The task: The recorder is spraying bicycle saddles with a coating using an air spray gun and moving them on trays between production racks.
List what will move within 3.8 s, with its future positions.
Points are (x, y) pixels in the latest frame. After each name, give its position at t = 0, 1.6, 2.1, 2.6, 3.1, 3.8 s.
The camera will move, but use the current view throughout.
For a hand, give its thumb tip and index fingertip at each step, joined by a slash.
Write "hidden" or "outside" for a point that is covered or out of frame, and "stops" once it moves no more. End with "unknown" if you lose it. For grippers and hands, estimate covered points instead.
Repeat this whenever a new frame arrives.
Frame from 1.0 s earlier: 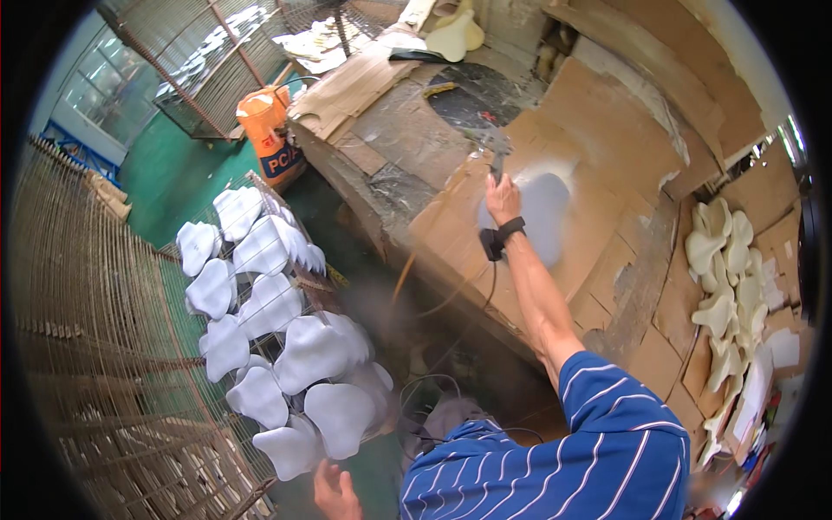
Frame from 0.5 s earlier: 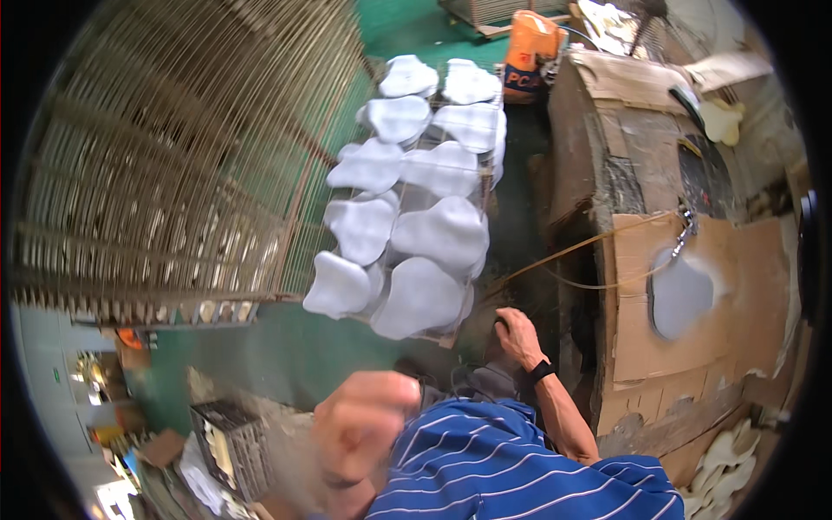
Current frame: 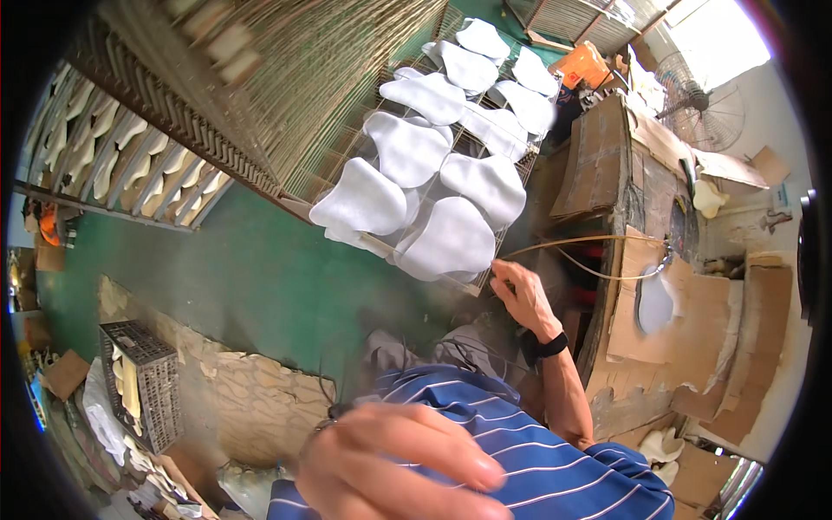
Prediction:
left hand: (440, 518)/(426, 514) (128, 304)/(126, 296) (93, 223)/(94, 219) (130, 229)/(131, 224) (161, 297)/(162, 293) (154, 293)/(156, 291)
right hand: (495, 284)/(496, 266) (327, 51)/(402, 37) (347, 70)/(421, 63) (114, 76)/(139, 41) (39, 185)/(36, 170) (37, 177)/(43, 163)

